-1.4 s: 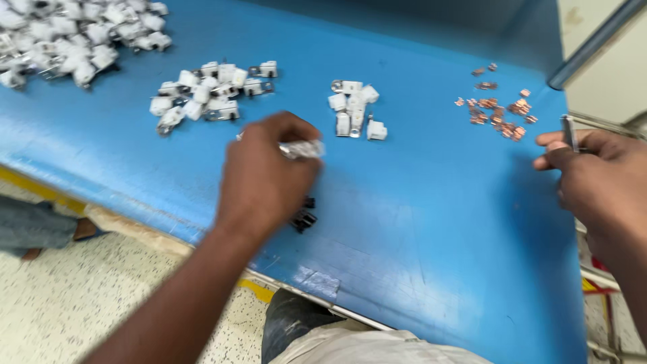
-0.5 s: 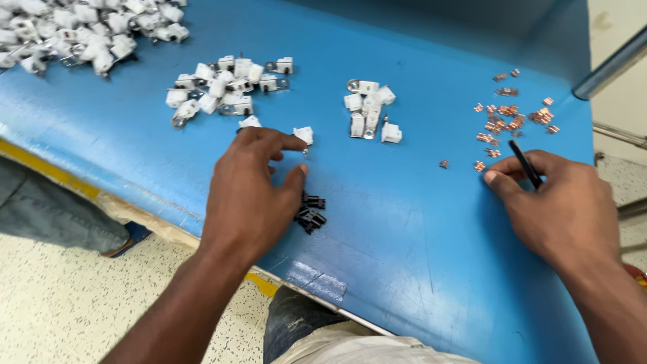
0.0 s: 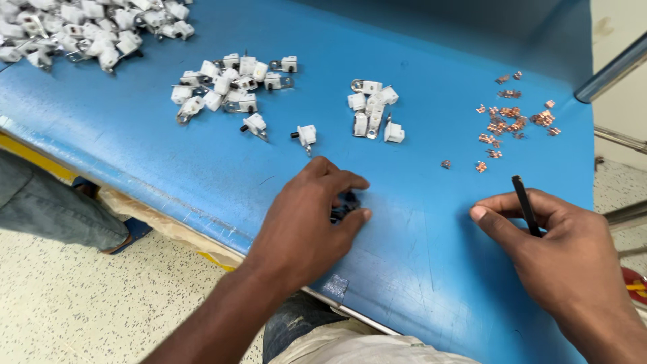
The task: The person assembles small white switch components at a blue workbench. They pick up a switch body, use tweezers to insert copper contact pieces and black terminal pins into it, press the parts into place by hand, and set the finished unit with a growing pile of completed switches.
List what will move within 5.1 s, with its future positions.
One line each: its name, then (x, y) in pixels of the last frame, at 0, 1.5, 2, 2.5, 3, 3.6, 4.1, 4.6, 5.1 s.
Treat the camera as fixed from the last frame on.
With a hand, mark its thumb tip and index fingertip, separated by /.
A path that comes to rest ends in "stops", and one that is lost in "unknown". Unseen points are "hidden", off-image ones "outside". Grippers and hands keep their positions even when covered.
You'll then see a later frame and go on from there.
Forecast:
black tweezers: (526, 205) (557, 232) (532, 239) (546, 228) (562, 219) (541, 232) (518, 229) (513, 226) (572, 189)
white switch body with metal tab: (394, 132) (394, 132) (394, 132) (394, 132) (394, 132) (394, 132) (394, 132) (402, 129) (464, 183)
black plastic pin: hidden hidden (398, 205) (417, 181) (460, 207) (456, 227) (473, 227) (470, 228) (488, 182)
small copper contact: hidden (471, 230) (473, 222) (474, 216) (468, 203) hidden hidden hidden hidden
left hand: (362, 219)/(360, 190) (456, 225)/(459, 237) (388, 195)/(408, 191) (413, 192)/(415, 187) (449, 204)/(452, 217) (447, 228)/(446, 242) (294, 142)/(303, 134) (397, 142)/(402, 124) (464, 198)/(455, 177)
right hand: (482, 216)/(491, 220) (485, 242)/(487, 229) (486, 251)/(494, 243) (495, 231)/(497, 218) (486, 214)/(480, 201) (480, 240)/(475, 221) (486, 239)/(492, 229) (485, 239)/(490, 233) (513, 192)/(503, 193)

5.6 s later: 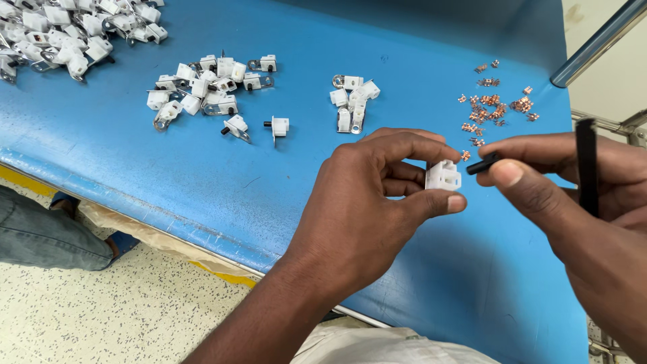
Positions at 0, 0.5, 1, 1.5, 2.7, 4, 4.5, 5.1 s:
black tweezers: (587, 172) (572, 182) (563, 144) (547, 160) (521, 145) (484, 176) (521, 179) (529, 181)
white switch body with metal tab: (443, 177) (444, 178) (456, 177) (464, 184) (309, 163) (269, 160) stops
black plastic pin: (481, 165) (454, 180) (467, 180) hidden hidden (257, 165) stops
black plastic pin: (395, 227) (395, 227) (395, 227) (395, 227) (395, 227) hidden (404, 184) (455, 198)
small copper contact: (431, 155) (431, 155) (431, 155) (431, 155) (431, 155) hidden (452, 193) (454, 192)
left hand: (467, 202)/(456, 158) (464, 201)/(446, 174) (475, 205)/(453, 167) (491, 212)/(468, 170) (323, 180)/(318, 150) (388, 217)/(379, 206) (408, 193)/(406, 191) (440, 199)/(441, 212)
right hand: (507, 179)/(495, 171) (511, 174)/(502, 162) (611, 38)/(501, 106) (637, 133)/(538, 162) (515, 136)/(508, 144) (447, 190)/(453, 193) (469, 194)/(464, 199) (472, 180)/(454, 192)

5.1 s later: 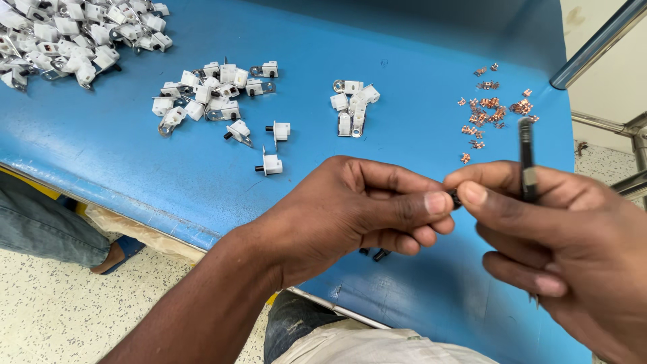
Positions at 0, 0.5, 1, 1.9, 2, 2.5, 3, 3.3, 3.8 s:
black tweezers: (529, 182) (502, 201) (501, 209) (574, 172) (539, 203) (566, 151) (571, 170) (567, 171) (557, 127)
white switch body with metal tab: (344, 124) (343, 127) (353, 139) (451, 184) (432, 188) (456, 198) (453, 204) (370, 185) (316, 129)
left hand: (439, 200)/(441, 213) (365, 148)/(349, 126) (362, 157)/(348, 133) (468, 193)/(454, 180) (457, 198)/(441, 186) (468, 218)/(454, 208) (469, 221)/(455, 203) (387, 192)/(384, 176) (334, 192)/(335, 174)
right hand: (472, 181)/(454, 193) (472, 219)/(482, 212) (465, 225)/(474, 221) (496, 186)/(505, 165) (502, 192)/(490, 201) (617, 108)/(575, 124) (548, 152)/(548, 151) (582, 127)/(574, 120) (504, 157)/(518, 121)

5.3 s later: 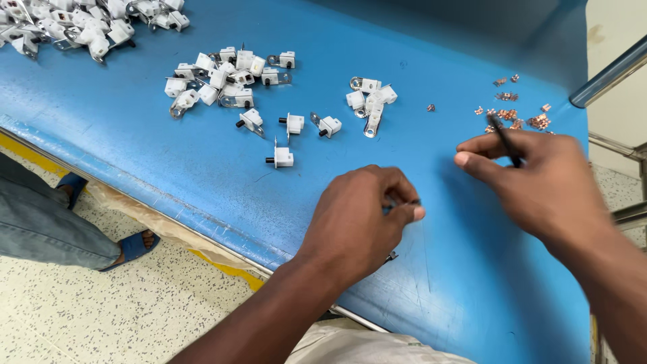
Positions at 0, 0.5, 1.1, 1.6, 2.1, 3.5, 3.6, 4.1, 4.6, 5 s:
black tweezers: (504, 141) (568, 182) (518, 209) (501, 223) (500, 221) (534, 228) (570, 203) (565, 167) (546, 178) (455, 95)
white switch body with metal tab: (373, 117) (373, 117) (373, 117) (373, 117) (377, 113) (450, 189) (451, 193) (476, 201) (462, 205) (312, 147)
black plastic pin: (390, 205) (459, 197) (442, 218) (446, 229) hidden (466, 182) (468, 188) (497, 195) (409, 172) (359, 158)
left hand: (415, 216)/(407, 210) (446, 192)/(453, 207) (395, 208)/(376, 206) (309, 111)/(307, 93) (376, 123)/(371, 107) (460, 198)/(446, 183) (470, 199)/(457, 184) (491, 213)/(475, 203) (475, 215)/(461, 197) (319, 155)/(322, 126)
right hand: (458, 161)/(467, 157) (484, 193)/(478, 178) (461, 230)/(467, 224) (456, 235)/(461, 236) (461, 235)/(469, 231) (501, 190)/(488, 198) (527, 148)/(505, 160) outside/(552, 145) (613, 137)/(543, 148) (438, 113)/(446, 108)

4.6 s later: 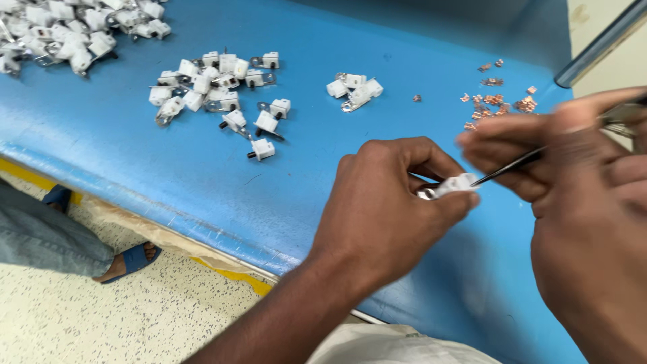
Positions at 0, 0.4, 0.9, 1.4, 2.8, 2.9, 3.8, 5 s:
black tweezers: (536, 155) (441, 85) (455, 119) (440, 116) (465, 115) (478, 126) (489, 172) (536, 140)
white switch body with metal tab: (452, 186) (301, 144) (291, 152) stops
white switch body with metal tab: (359, 97) (359, 97) (359, 97) (359, 97) (359, 97) (359, 97) (359, 97) (419, 150)
black plastic pin: (392, 157) (343, 149) (299, 142) stops
black plastic pin: (373, 219) (373, 219) (375, 219) hidden (393, 168) (403, 170) (429, 199) (460, 153)
small copper contact: (417, 98) (417, 98) (421, 132) hidden hidden (421, 151) (432, 195) hidden
left hand: (468, 198)/(453, 183) (309, 153)/(310, 125) (371, 229)/(379, 212) (379, 191)/(379, 187) (382, 171)/(380, 158) (390, 169)/(388, 158) (414, 193)/(404, 187) (423, 162)/(408, 143)
right hand: (598, 107)/(530, 126) (427, 103)/(434, 99) (427, 141)/(437, 137) (425, 139)/(428, 133) (429, 137)/(433, 139) (439, 158)/(440, 151) (449, 204)/(444, 193) (477, 155)/(481, 150)

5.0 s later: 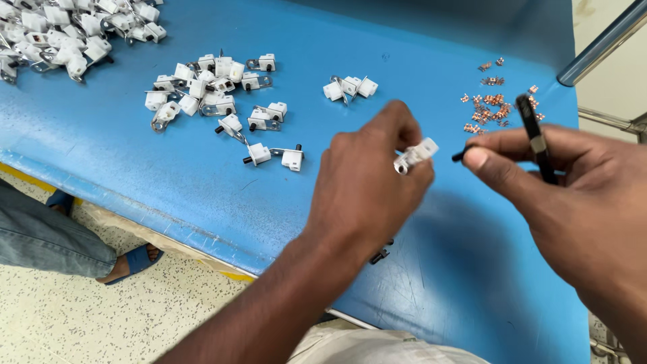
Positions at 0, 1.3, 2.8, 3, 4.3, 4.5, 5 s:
black tweezers: (537, 142) (556, 131) (464, 148) (479, 162) (479, 194) (514, 185) (552, 174)
white switch body with metal tab: (417, 155) (444, 170) (320, 132) stops
black plastic pin: (366, 230) (366, 230) (366, 230) (366, 230) (381, 236) (379, 232) (426, 186)
left hand: (421, 165)/(407, 146) (455, 187)/(445, 153) (379, 255)/(381, 227) (389, 247)/(380, 223) (373, 231)/(375, 231) (367, 243)/(382, 229) (420, 197)/(415, 190)
right hand: (477, 157)/(481, 152) (511, 108)/(484, 118) (437, 166)/(444, 160) (446, 178)/(449, 172) (450, 210)/(453, 203) (467, 191)/(466, 189) (497, 166)/(477, 176)

